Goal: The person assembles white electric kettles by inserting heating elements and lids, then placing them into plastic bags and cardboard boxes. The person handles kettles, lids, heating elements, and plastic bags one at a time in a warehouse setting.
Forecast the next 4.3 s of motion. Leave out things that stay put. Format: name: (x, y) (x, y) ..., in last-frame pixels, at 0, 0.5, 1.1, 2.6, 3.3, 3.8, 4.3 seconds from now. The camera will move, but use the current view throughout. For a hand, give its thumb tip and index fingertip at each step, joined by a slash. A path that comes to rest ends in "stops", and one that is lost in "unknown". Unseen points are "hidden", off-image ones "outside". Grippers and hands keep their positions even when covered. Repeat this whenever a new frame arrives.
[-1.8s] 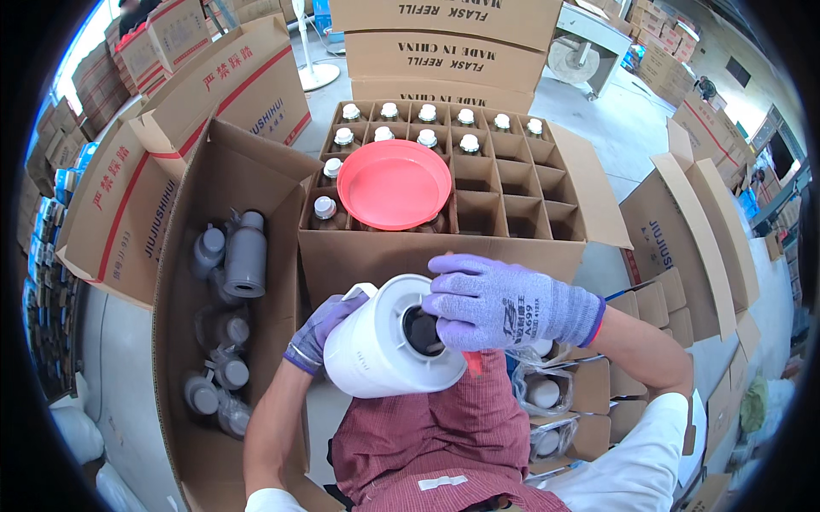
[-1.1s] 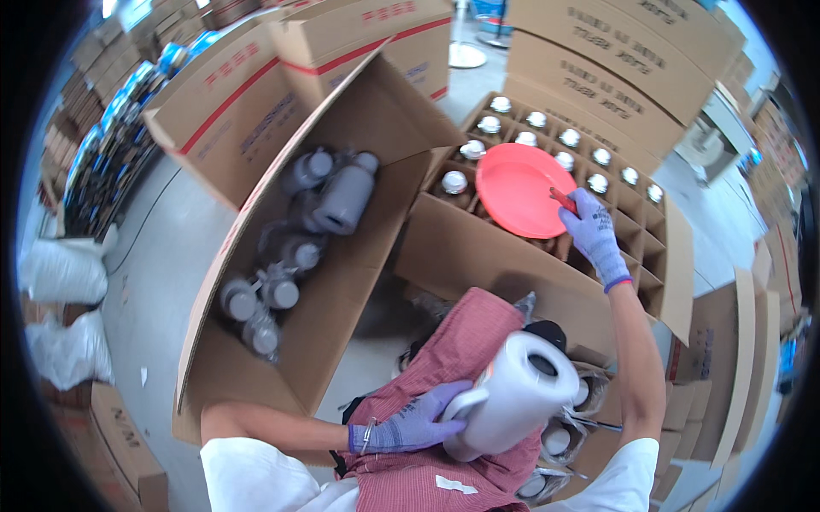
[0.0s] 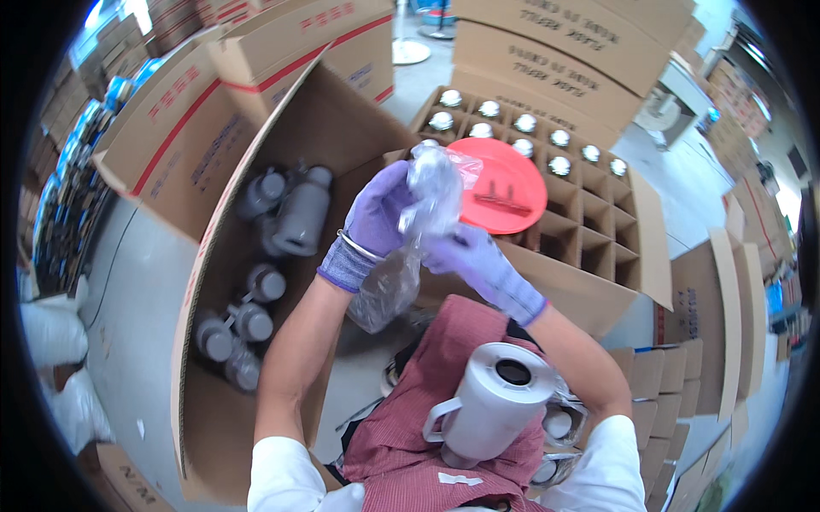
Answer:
white kettle with handle: (492, 403) (492, 403) (492, 403) outside hidden hidden hidden
clear plastic bag: (416, 230) (558, 250) (511, 319) (641, 505) hidden hidden hidden
white kettle with handle: (265, 283) (265, 283) (265, 283) (265, 283) (265, 283) (284, 274) hidden
left hand: (384, 187)/(414, 171) (541, 271)/(541, 242) (446, 350)/(447, 337) (536, 340)/(550, 327) (254, 276)/(256, 268) (285, 291)/(277, 284) unknown
right hand: (439, 242)/(431, 232) (588, 181)/(571, 177) (542, 372)/(555, 358) outside (629, 500)/(635, 495) (652, 416)/(670, 394) (530, 362)/(551, 325)

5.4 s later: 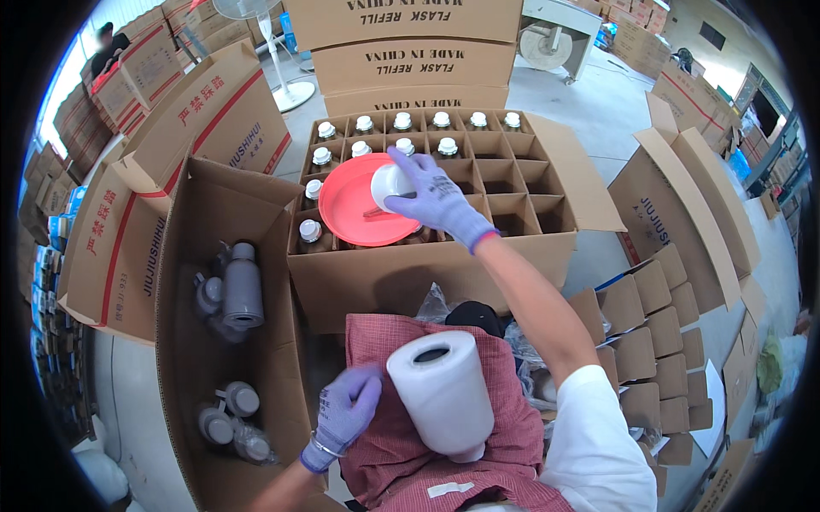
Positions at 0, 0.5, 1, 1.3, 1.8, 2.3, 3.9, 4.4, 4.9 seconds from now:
white kettle with handle: (443, 394) (449, 401) (442, 412) (450, 412) (445, 400) (453, 407) (455, 383) stops
round white kettle base with black center: (432, 353) (440, 363) (428, 380) (434, 378) (432, 376) (441, 371) (503, 224) stops
silver glass flask liner: (447, 148) (447, 148) (447, 148) (447, 148) (447, 148) (447, 148) (455, 148) (456, 141) (411, 318)
left hand: (381, 393)/(384, 381) (403, 357)/(426, 336) (386, 351)/(403, 345) (412, 364)/(426, 358) (374, 349)/(391, 346) (437, 385)/(449, 347) (462, 293)/(467, 264) (413, 229)/(412, 219) (390, 298)/(380, 247)
right hand: (403, 202)/(406, 156) (448, 414)/(446, 389) (484, 383)/(477, 369) (473, 393)/(466, 383) (487, 363)/(486, 340) (453, 370)/(460, 320) (446, 152)/(452, 137) (471, 153)/(466, 119) (479, 365)/(488, 320)

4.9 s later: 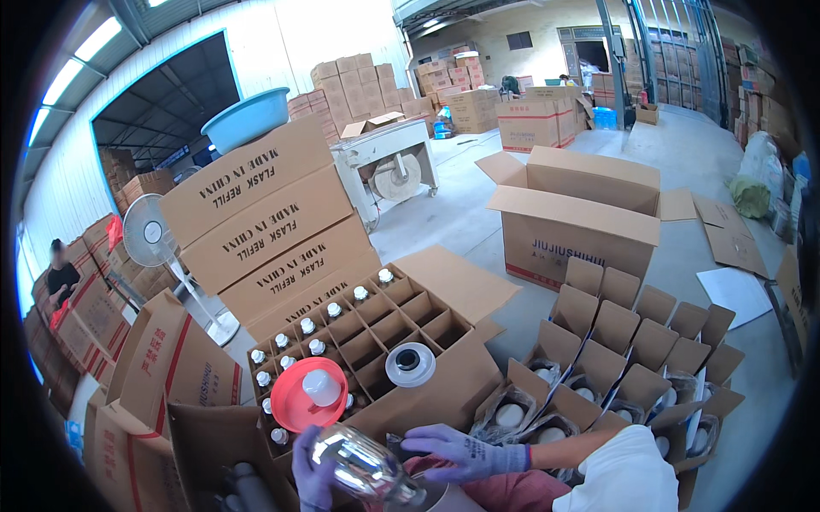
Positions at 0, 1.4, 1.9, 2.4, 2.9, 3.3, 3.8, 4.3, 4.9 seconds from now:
white kettle with handle: (438, 499) (380, 504) (407, 502) (434, 510) (417, 502) (434, 502) (448, 504) (446, 506) outside
round white kettle base with black center: (410, 365) (410, 365) (410, 365) (409, 363) (390, 431) (430, 486) (440, 488) hidden hidden
silver glass flask liner: (363, 466) (375, 477) (389, 486) (402, 493) (413, 498) hidden hidden hidden hidden
left hand: (333, 458)/(316, 430) (404, 508)/(373, 494) (402, 510)/(404, 481) (432, 484)/(437, 466) (413, 460)/(391, 430) (435, 506)/(438, 484) (445, 499)/(446, 479) (447, 502)/(427, 490) (466, 504)/(476, 505)
right hand: (427, 473)/(406, 443) (367, 505)/(335, 450) (486, 508)/(470, 494) (412, 372)/(394, 360) (404, 445)/(378, 428) (419, 460)/(407, 459) (418, 481)/(406, 477) (495, 486)/(469, 471) outside/(472, 511)

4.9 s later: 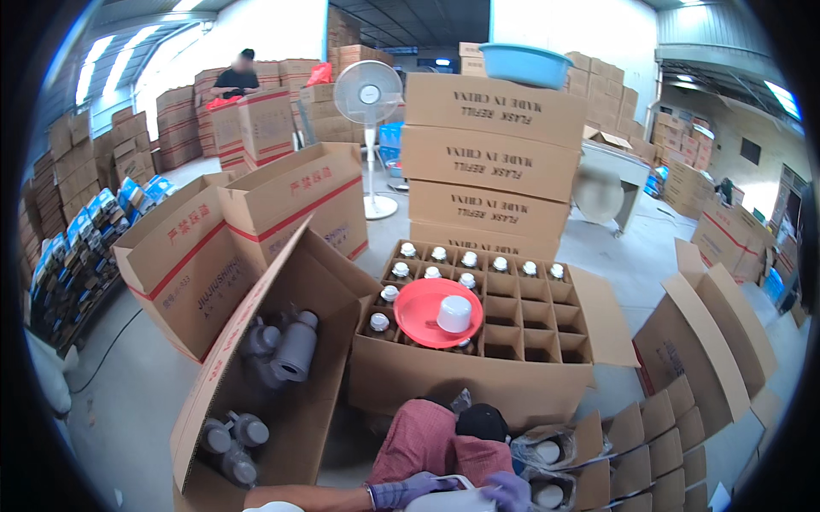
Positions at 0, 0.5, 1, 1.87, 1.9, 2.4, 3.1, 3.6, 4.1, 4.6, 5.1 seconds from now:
red two-pronged wrench: (438, 323) (438, 323) (438, 323) (438, 323) (438, 323) (438, 323) (438, 323) (440, 308) (437, 363) (424, 420) (455, 441)
white kettle with handle: (451, 502) (513, 478) (522, 442) (443, 391) (420, 387) (352, 321) (364, 339) (393, 408) (400, 412) (392, 430) (393, 430)
white cup lid: (454, 314) (454, 314) (454, 314) (454, 314) (454, 314) (435, 313) (390, 395) hidden hidden hidden hidden
round white kettle base with black center: hidden (564, 471) (578, 451) (470, 360) (439, 348) (398, 323) (351, 291) (407, 384) (424, 396) (432, 418) (415, 423)
left hand: (458, 487)/(459, 494) (476, 457)/(489, 442) (494, 440)/(511, 429) (387, 387)/(399, 387) (377, 385)/(387, 381) (343, 350)/(362, 340) (332, 362)/(345, 348) (357, 389)/(372, 401) (369, 386)/(378, 401) (370, 397)/(375, 404) (385, 396)/(396, 406)
right hand: outside/(486, 496) (546, 474)/(551, 443) (550, 428)/(535, 416) (474, 388)/(470, 340) (467, 365)/(468, 323) (439, 343)/(436, 304) (436, 354)/(437, 341) (446, 303)/(437, 307) (442, 362)/(437, 371) (422, 423)/(434, 410) (460, 426)/(447, 420)

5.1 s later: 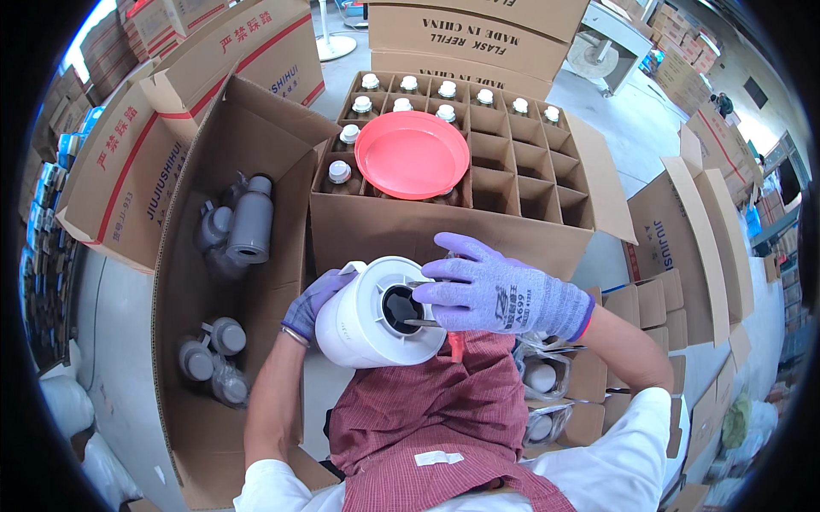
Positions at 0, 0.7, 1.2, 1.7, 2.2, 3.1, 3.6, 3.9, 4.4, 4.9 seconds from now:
red two-pronged wrench: (456, 340) (493, 285) (464, 297) (469, 314) (461, 143) (417, 136) stops
white kettle with handle: (374, 316) (407, 274) (378, 317) (393, 336) (440, 373) (444, 371) (444, 371) (444, 371) (444, 371) (465, 383)
white cup lid: hidden (305, 266) hidden hidden hidden hidden hidden hidden (461, 429) (496, 412)
round white kettle base with black center: (400, 308) (406, 312) (411, 314) (449, 332) (428, 344) (441, 338) (441, 338) (441, 338) (441, 338) hidden
clear plastic bag: (229, 384) (229, 384) (229, 384) (229, 384) (229, 384) (282, 308) (445, 200) (503, 191) (484, 276) (478, 369)
left hand: (359, 269)/(374, 280) (352, 253)/(356, 250) (362, 262)/(372, 275) (370, 283)/(379, 293) (415, 416)/(422, 393) (276, 292)/(286, 289) (326, 206)/(317, 165) (479, 220)/(464, 183) (395, 310)/(404, 295) (398, 414)/(402, 373)
right hand: (461, 319)/(445, 313) (488, 258)/(477, 277) (472, 314)/(463, 314) (466, 336)/(463, 312) (458, 150)/(472, 149) (398, 260)/(385, 227) (488, 135)/(470, 138) (499, 134)/(480, 135) (506, 301)/(520, 273) (482, 371)/(503, 343)

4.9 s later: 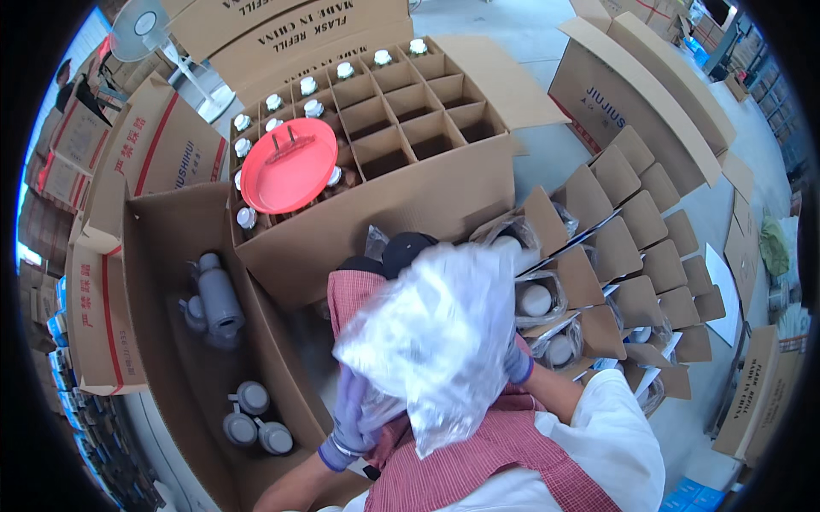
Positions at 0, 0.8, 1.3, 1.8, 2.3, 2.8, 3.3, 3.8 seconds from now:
white kettle with handle: (429, 352) (459, 233) (669, 267) (699, 291) hidden hidden hidden hidden
white cup lid: (473, 369) (509, 306) hidden hidden hidden hidden hidden hidden
clear plastic bag: (429, 335) (441, 164) (665, 291) (703, 299) hidden hidden hidden hidden
white kettle with handle: (219, 300) (219, 300) (219, 300) (219, 300) (219, 300) (225, 289) (225, 283) (296, 284)
white cup lid: (209, 262) (209, 262) (209, 262) (209, 262) (209, 262) (214, 253) (254, 234) (383, 145)
left hand: (378, 407)/(364, 368) (412, 252)/(405, 222) (507, 356)/(527, 332) (343, 288)/(342, 264) (240, 360)/(236, 348) (225, 326)/(235, 329) (225, 331)/(227, 314) (280, 285)/(273, 271)
right hand: (446, 331)/(453, 295) (469, 328)/(525, 280) (662, 333)/(678, 320) (698, 314)/(723, 295) (662, 298)/(665, 280) (668, 213)/(668, 200) (382, 245)/(373, 181) (373, 187)/(384, 112)

